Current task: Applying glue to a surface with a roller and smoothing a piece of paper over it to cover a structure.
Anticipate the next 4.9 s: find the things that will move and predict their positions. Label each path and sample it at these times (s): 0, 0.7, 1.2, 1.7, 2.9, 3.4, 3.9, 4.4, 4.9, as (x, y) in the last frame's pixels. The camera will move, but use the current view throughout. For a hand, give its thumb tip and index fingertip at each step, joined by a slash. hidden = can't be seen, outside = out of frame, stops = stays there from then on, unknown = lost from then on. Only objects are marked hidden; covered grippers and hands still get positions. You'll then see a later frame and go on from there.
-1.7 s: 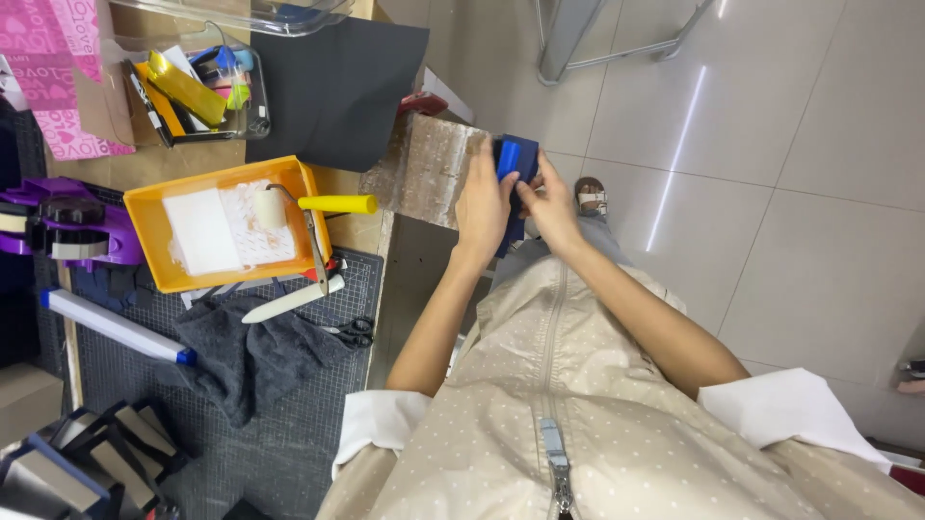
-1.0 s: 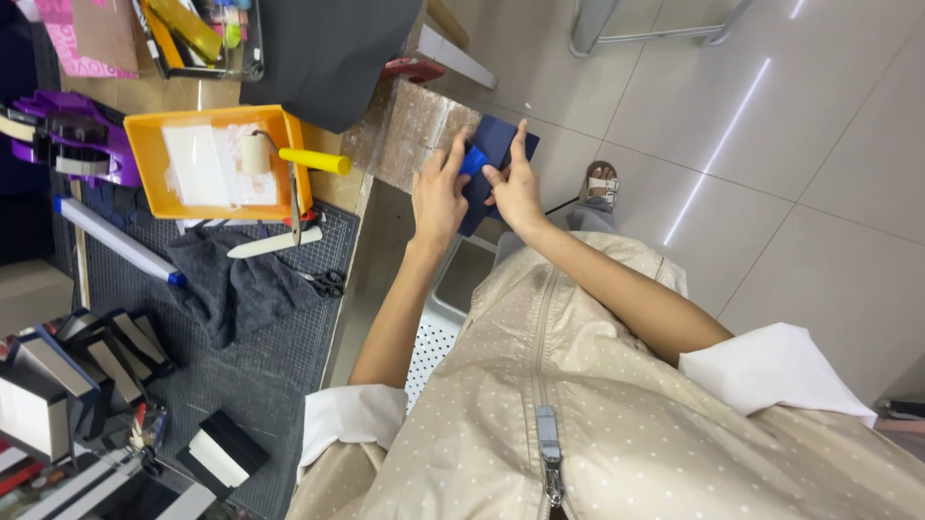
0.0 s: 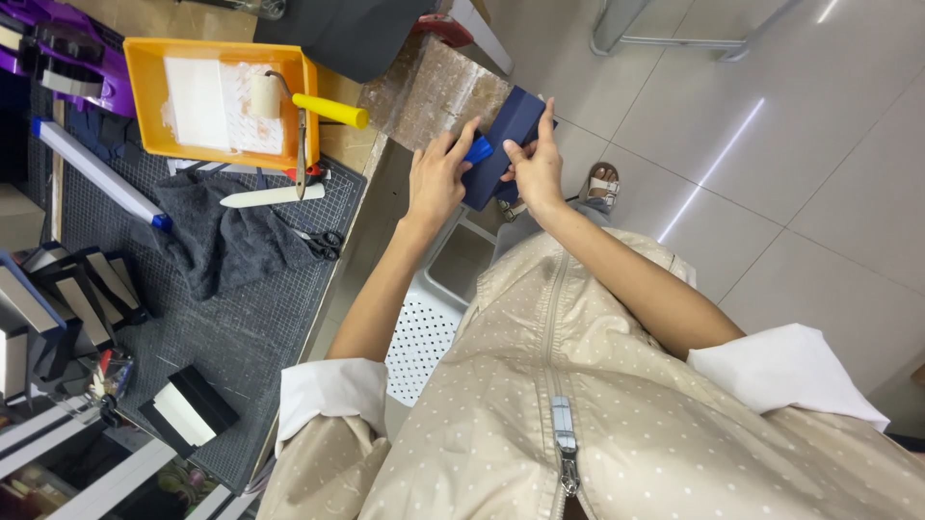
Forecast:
small blue squeegee with black felt edge: (478, 149) (479, 138) (452, 187) (487, 106) (490, 136) (443, 208) (491, 132) (459, 180) (477, 158)
navy paper-covered box: (503, 146) (485, 167) (503, 131) (503, 144) (488, 158) (520, 122) (509, 142) (499, 136) (515, 134)
left hand: (470, 162)/(477, 118) (492, 197)/(439, 193) (492, 173)/(467, 171) (493, 176)/(466, 177) (487, 178)/(464, 176) (517, 182)/(494, 170) (508, 182)/(481, 177) (496, 189)/(472, 182) (509, 193)/(480, 178)
right hand: (510, 143)/(553, 103) (475, 150)/(468, 104) (472, 165)/(443, 180) (497, 114)/(480, 109) (497, 138)/(481, 129) (459, 200)/(439, 199) (505, 139)/(481, 106) (476, 177)/(465, 145) (489, 159)/(474, 128)

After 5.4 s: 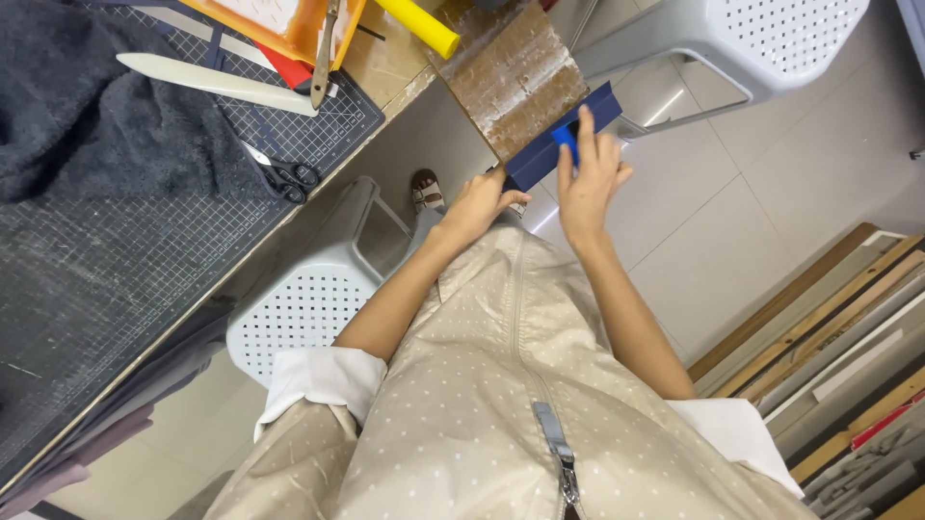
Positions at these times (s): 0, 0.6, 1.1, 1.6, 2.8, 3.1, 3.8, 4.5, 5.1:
small blue squeegee with black felt edge: (565, 139) (602, 117) (578, 130) (555, 143) (550, 133) (544, 132) (533, 137) (557, 134) (652, 120)
navy paper-covered box: (556, 143) (558, 135) (570, 125) (555, 139) (557, 139) (547, 142) (546, 145) (554, 140) (561, 137)
left hand: (530, 195)/(508, 173) (505, 200)/(502, 204) (519, 168)/(525, 201) (493, 163)/(517, 205) (509, 165)/(527, 202) (523, 182)/(516, 198) (522, 183)/(522, 196) (518, 184)/(518, 200) (514, 183)/(512, 200)
right hand: (560, 146)/(580, 110) (583, 134)/(601, 98) (550, 164)/(559, 129) (561, 157)/(572, 119) (549, 137)/(549, 103) (554, 127)/(535, 128) (540, 141)/(524, 120) (565, 138)/(575, 104) (645, 121)/(682, 99)

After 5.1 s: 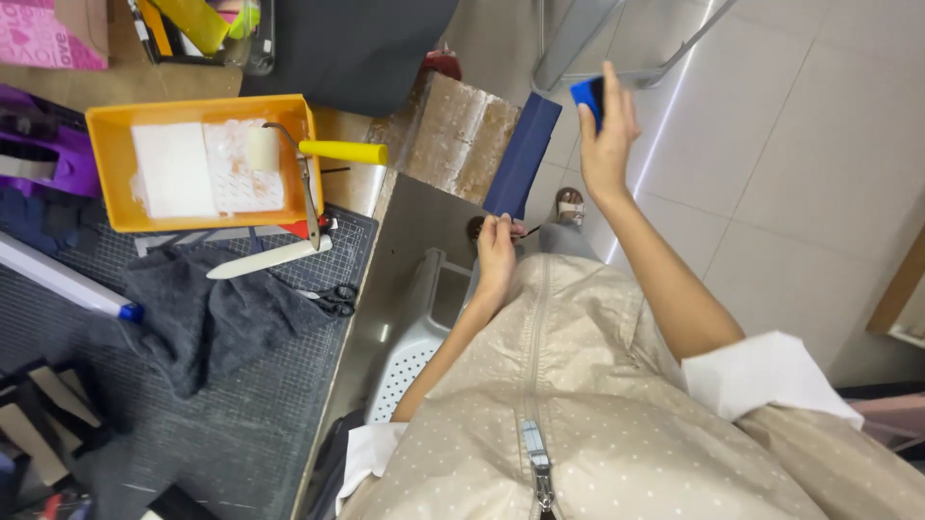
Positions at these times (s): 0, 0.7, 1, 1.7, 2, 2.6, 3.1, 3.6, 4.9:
small blue squeegee with black felt edge: (587, 100) hidden hidden hidden hidden hidden hidden hidden (468, 206)
navy paper-covered box: (522, 156) (546, 154) (551, 149) (553, 149) (554, 147) (552, 153) (554, 148) (553, 145) hidden
left hand: (502, 214)/(508, 230) (552, 153)/(553, 106) (549, 151)/(554, 105) (549, 150)/(554, 105) (554, 147)/(553, 103) (536, 139)/(547, 101) (552, 152)/(548, 104) (554, 152)/(549, 104) unknown
right hand: (581, 104)/(603, 67) (533, 203)/(534, 209) (517, 218)/(518, 212) (517, 213)/(522, 209) (526, 189)/(533, 186) (548, 140)/(553, 138) (559, 117)/(565, 116) (561, 109)/(565, 109) (479, 223)/(476, 219)

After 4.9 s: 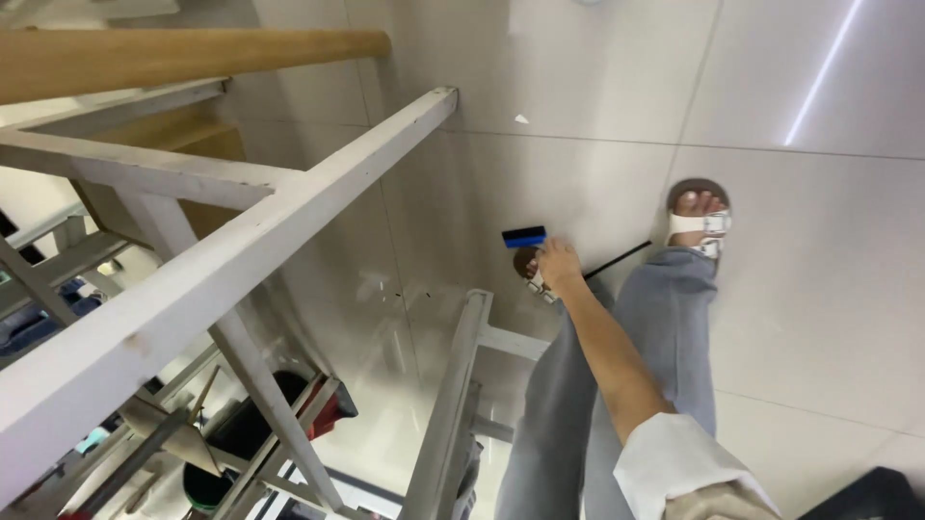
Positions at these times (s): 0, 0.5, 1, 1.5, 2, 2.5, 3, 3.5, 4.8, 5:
small blue squeegee with black felt edge: (523, 237) (520, 237) (499, 309) (535, 378) outside outside outside outside outside outside
right hand: (544, 266)/(540, 254) (530, 242)/(533, 229) (505, 314)/(517, 290) (541, 375)/(560, 366) outside outside outside outside outside outside

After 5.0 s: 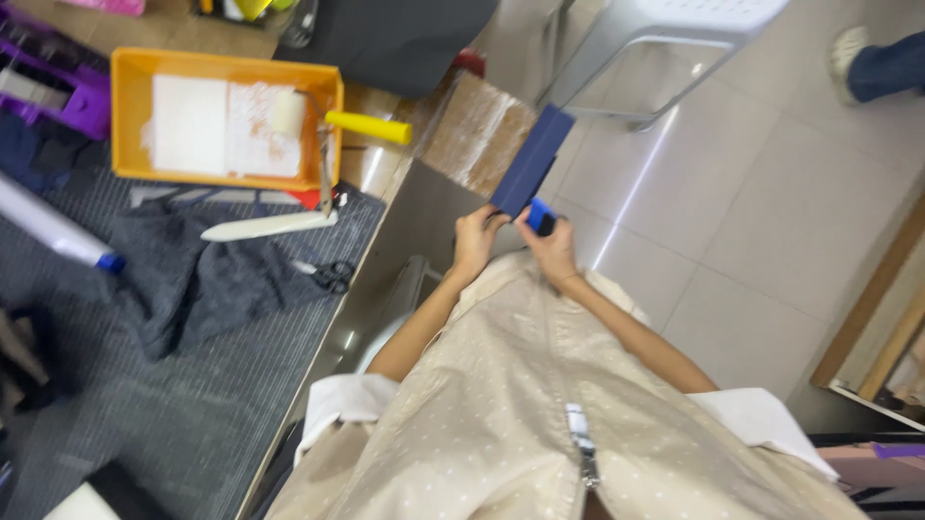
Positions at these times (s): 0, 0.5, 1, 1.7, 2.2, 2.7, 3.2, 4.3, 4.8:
small blue squeegee with black felt edge: (539, 217) (581, 226) (602, 187) (569, 182) (580, 170) (578, 207) (576, 241) (588, 160) (542, 207)
navy paper-covered box: (530, 162) (542, 182) (561, 190) (541, 180) (544, 173) (550, 159) (556, 156) (561, 172) (566, 169)
left hand: (509, 218)/(503, 214) (533, 205)/(532, 201) (576, 109)/(574, 102) (559, 171)/(537, 176) (546, 158)/(524, 169) (646, 190)/(650, 173) (600, 191)/(617, 166) (546, 186)/(558, 152) (546, 186)/(557, 152)
right hand: (512, 219)/(521, 222) (559, 221)/(567, 223) (583, 164)/(566, 170) (543, 175)/(543, 185) (543, 172)/(555, 176) (538, 191)/(532, 200) (573, 220)/(568, 223) (580, 169)/(598, 144) (542, 209)/(557, 181)

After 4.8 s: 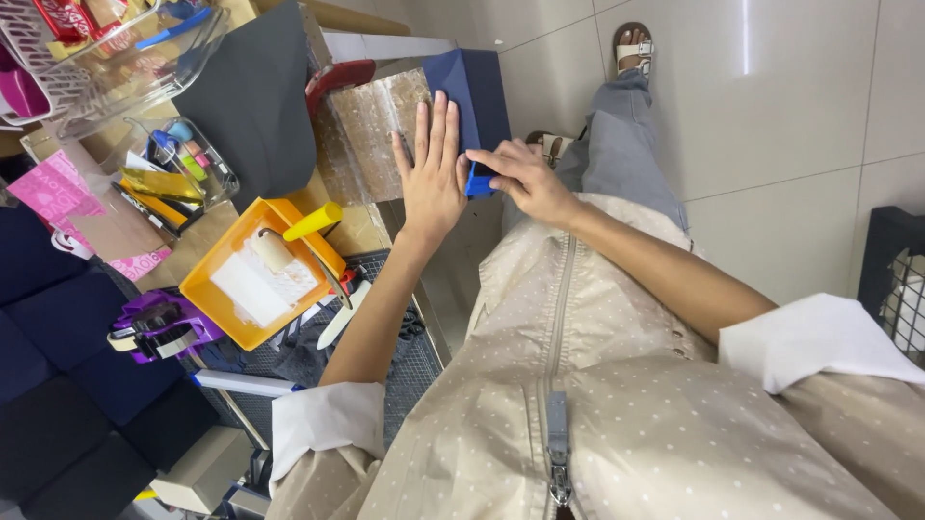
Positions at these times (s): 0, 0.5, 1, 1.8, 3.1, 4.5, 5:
small blue squeegee with black felt edge: (480, 179) (479, 186) (480, 176) (505, 150) (498, 147) (464, 174) (455, 157)
navy paper-covered box: (474, 118) (473, 121) (470, 119) (455, 119) (457, 109) (464, 108) (466, 96)
left hand: (467, 156)/(453, 109) (464, 156)/(454, 109) (463, 157)/(452, 109) (454, 137)/(420, 109) (457, 116)/(433, 126) (492, 159)/(479, 172) (498, 159)/(486, 171)
right hand: (486, 176)/(470, 146) (486, 184)/(468, 150) (481, 177)/(468, 140) (472, 113)/(482, 142) (463, 121)/(482, 138) (471, 152)/(451, 136) (467, 155)/(443, 138)

